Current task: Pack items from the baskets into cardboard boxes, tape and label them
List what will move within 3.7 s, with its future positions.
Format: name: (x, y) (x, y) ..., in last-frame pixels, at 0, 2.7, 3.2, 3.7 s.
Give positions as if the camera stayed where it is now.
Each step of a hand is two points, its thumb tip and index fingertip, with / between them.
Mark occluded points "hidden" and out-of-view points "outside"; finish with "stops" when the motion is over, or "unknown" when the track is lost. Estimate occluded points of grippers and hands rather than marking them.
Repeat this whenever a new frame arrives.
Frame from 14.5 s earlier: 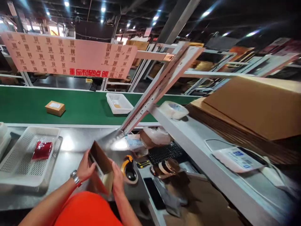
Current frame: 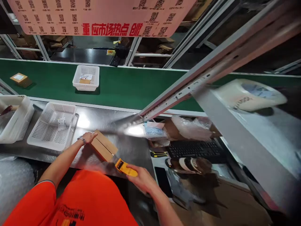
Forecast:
small cardboard box: (103, 148) hidden hidden (109, 134)
yellow tape dispenser: (126, 168) hidden hidden (126, 147)
white shipping label: (62, 123) (60, 126) (70, 127) (87, 129)
left hand: (97, 133)/(92, 140) (66, 128)/(66, 126) (75, 132)/(74, 129) (91, 139)/(92, 131)

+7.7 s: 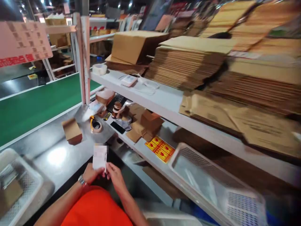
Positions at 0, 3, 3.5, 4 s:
white shipping label: (100, 157) (78, 129) (74, 130) hidden
left hand: (106, 168)/(105, 173) (79, 148)/(81, 153) (72, 155)/(67, 161) (68, 151)/(69, 155)
right hand: (105, 163)/(102, 170) (78, 133)/(82, 134) (75, 132)/(80, 132) (68, 135)/(68, 128)

